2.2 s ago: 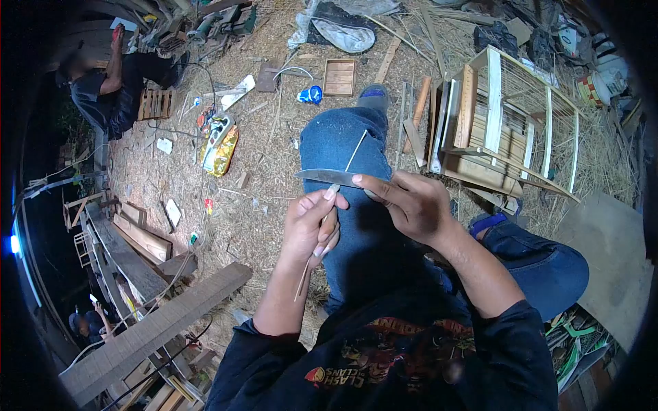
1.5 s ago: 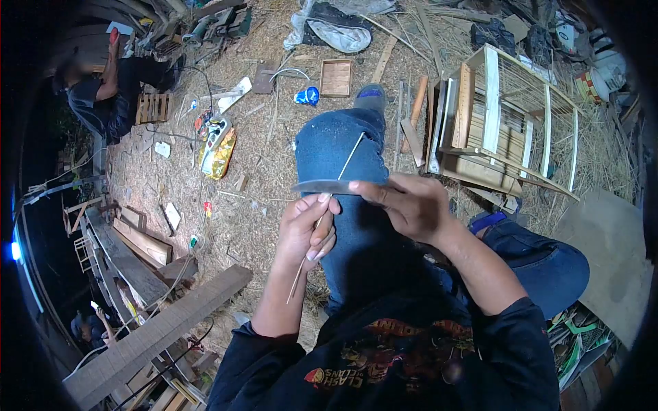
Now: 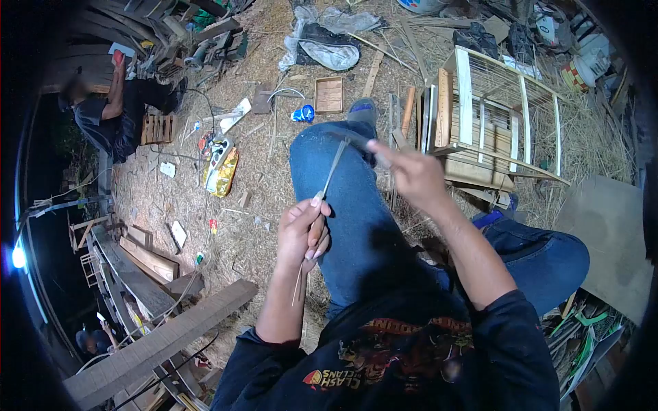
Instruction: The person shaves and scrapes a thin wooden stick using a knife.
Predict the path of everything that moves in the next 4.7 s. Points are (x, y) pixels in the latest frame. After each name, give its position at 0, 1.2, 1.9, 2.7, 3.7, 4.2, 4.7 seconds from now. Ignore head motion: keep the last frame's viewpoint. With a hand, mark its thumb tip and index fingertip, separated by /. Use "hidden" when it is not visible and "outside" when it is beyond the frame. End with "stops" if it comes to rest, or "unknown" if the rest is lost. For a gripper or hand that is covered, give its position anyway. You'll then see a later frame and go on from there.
metal knife with black handle: (359, 142) (333, 181) (336, 175) (341, 174) (343, 166) (346, 148) (335, 173)
left hand: (313, 197)/(326, 210) (334, 191)/(335, 200) (332, 187)/(336, 198) (335, 187)/(337, 199) (335, 189)/(334, 201) (330, 188)/(333, 202) (329, 187)/(333, 202)
right hand: (383, 165)/(367, 154) (361, 195)/(351, 181) (364, 187)/(353, 175) (376, 179)/(362, 169) (369, 177)/(357, 164) (373, 169)/(359, 156) (363, 186)/(350, 174)

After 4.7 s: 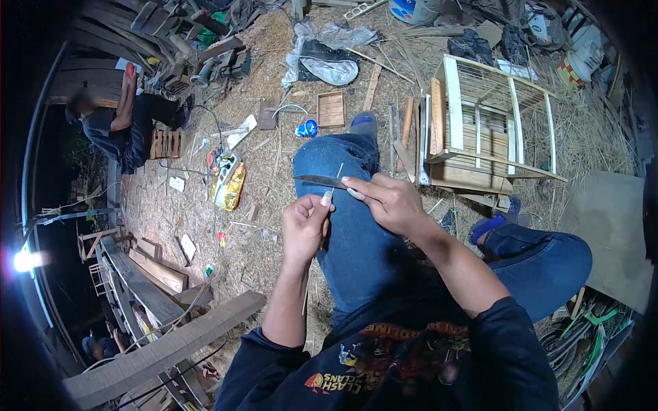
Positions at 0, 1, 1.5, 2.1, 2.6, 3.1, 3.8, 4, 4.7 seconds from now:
metal knife with black handle: (332, 183) (337, 180) (343, 176) (345, 169) (338, 181) (342, 177) (334, 185) (332, 188) (336, 183)
right hand: (359, 194)/(346, 182) (365, 188)/(351, 178) (367, 192)/(357, 177) (371, 176)/(356, 167) (364, 195)/(351, 181) (369, 187)/(355, 177) (361, 201)/(347, 185) (360, 200)/(345, 186) (363, 194)/(349, 182)

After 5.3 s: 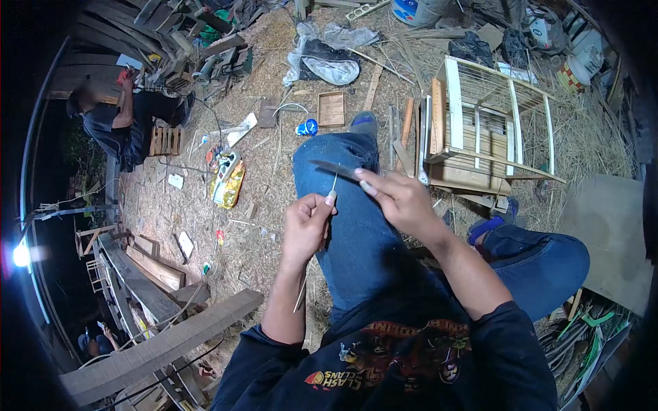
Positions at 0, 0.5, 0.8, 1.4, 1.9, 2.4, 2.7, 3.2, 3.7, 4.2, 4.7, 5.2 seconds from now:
metal knife with black handle: (345, 173) (355, 153) (337, 177) (368, 143) (337, 172) (375, 146) (396, 135) (381, 152) (400, 136) (407, 135) (366, 141) (337, 169)
thin wooden stick: (321, 226) (321, 226) (322, 225) (316, 229) (316, 227) (336, 227) (348, 221) (346, 218) (358, 209) (366, 193) (324, 210) (329, 200)
left hand: (331, 195)/(333, 214) (329, 195)/(331, 215) (332, 195)/(333, 214) (326, 197)/(330, 217) (324, 193)/(331, 215) (344, 205)/(350, 223) (352, 215)/(355, 212) (352, 210)/(355, 212) (354, 218)/(358, 220) (353, 220)/(356, 231) (319, 213)/(329, 224) (322, 224)/(329, 226)
right hand: (370, 189)/(358, 173) (377, 170)/(364, 157) (365, 190)/(350, 178) (383, 157)/(375, 141) (362, 186)/(351, 171) (358, 172)/(358, 175) (372, 152)/(377, 160) (356, 177)/(364, 188) (374, 153)/(378, 162) (381, 148)/(383, 156) (372, 157)/(376, 159) (357, 186)/(346, 166)

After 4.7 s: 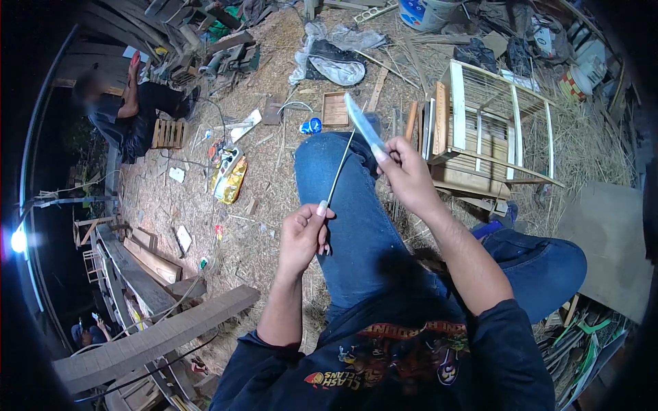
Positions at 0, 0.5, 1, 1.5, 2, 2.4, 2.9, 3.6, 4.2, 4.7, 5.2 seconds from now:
metal knife with black handle: (371, 137) (342, 163) (345, 160) (355, 155) (356, 148) (343, 150) (345, 150) (345, 149) (350, 143) stops
right hand: (377, 152)/(381, 155) (361, 180)/(351, 161) (362, 177)/(354, 154) (369, 168)/(364, 147) (371, 156)/(372, 158) (356, 158)/(366, 162) (359, 155)/(362, 161) (356, 154)/(366, 160) (361, 149)/(368, 155) (358, 156)/(366, 160) (359, 154)/(367, 160)

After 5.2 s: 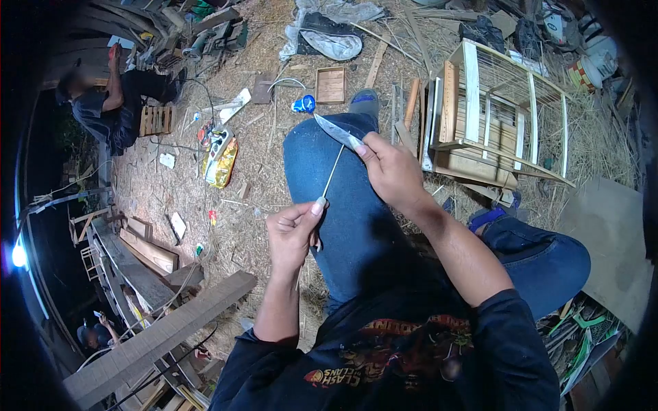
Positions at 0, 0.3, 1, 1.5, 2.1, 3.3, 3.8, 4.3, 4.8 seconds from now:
metal knife with black handle: (347, 139) (345, 139) (346, 145) (346, 148) (344, 168) (338, 180) (348, 165) (347, 161) (346, 183)
left hand: (318, 204)/(324, 207) (327, 203)/(341, 217) (322, 200)/(333, 216) (322, 198)/(333, 213) (321, 197)/(332, 214) (319, 206)/(330, 226) (319, 205)/(336, 220) stops
right hand: (358, 145)/(367, 152) (357, 146)/(365, 154) (359, 152)/(366, 156) (362, 157)/(368, 161) (359, 177)/(366, 182) (357, 186)/(366, 191) (363, 174)/(371, 178) (364, 171)/(370, 174) (363, 192)/(370, 194)

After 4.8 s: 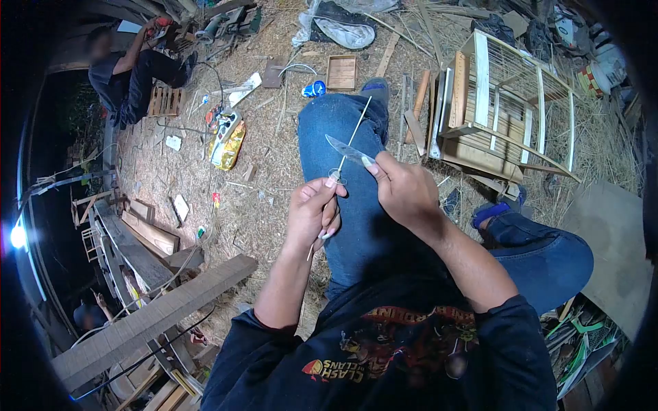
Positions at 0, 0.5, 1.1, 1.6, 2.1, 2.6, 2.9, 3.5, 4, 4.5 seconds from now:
metal knife with black handle: (357, 156) (355, 161) (350, 169) (349, 166) (352, 159) (353, 162) (351, 180) (350, 171) (349, 134) (363, 122)
thin wooden stick: (336, 176) (337, 177) (340, 178) (341, 178) (344, 179) (346, 181) (348, 179) (348, 179) (341, 142) (350, 132)
left hand: (329, 178)/(342, 192) (334, 180)/(345, 194) (338, 180)/(348, 196) (337, 179)/(349, 195) (336, 198)/(346, 210) (343, 197)/(351, 206) (343, 197)/(352, 206) (344, 195)/(353, 204) (339, 149)/(348, 168) (338, 155)/(345, 172)
right hand: (374, 165)/(380, 169) (375, 171)/(379, 176) (371, 176)/(376, 180) (368, 176)/(376, 181) (373, 171)/(378, 173) (373, 178)/(379, 180) (376, 192)/(379, 192) (373, 190)/(376, 188) (371, 145)/(378, 145) (381, 131)/(387, 134)

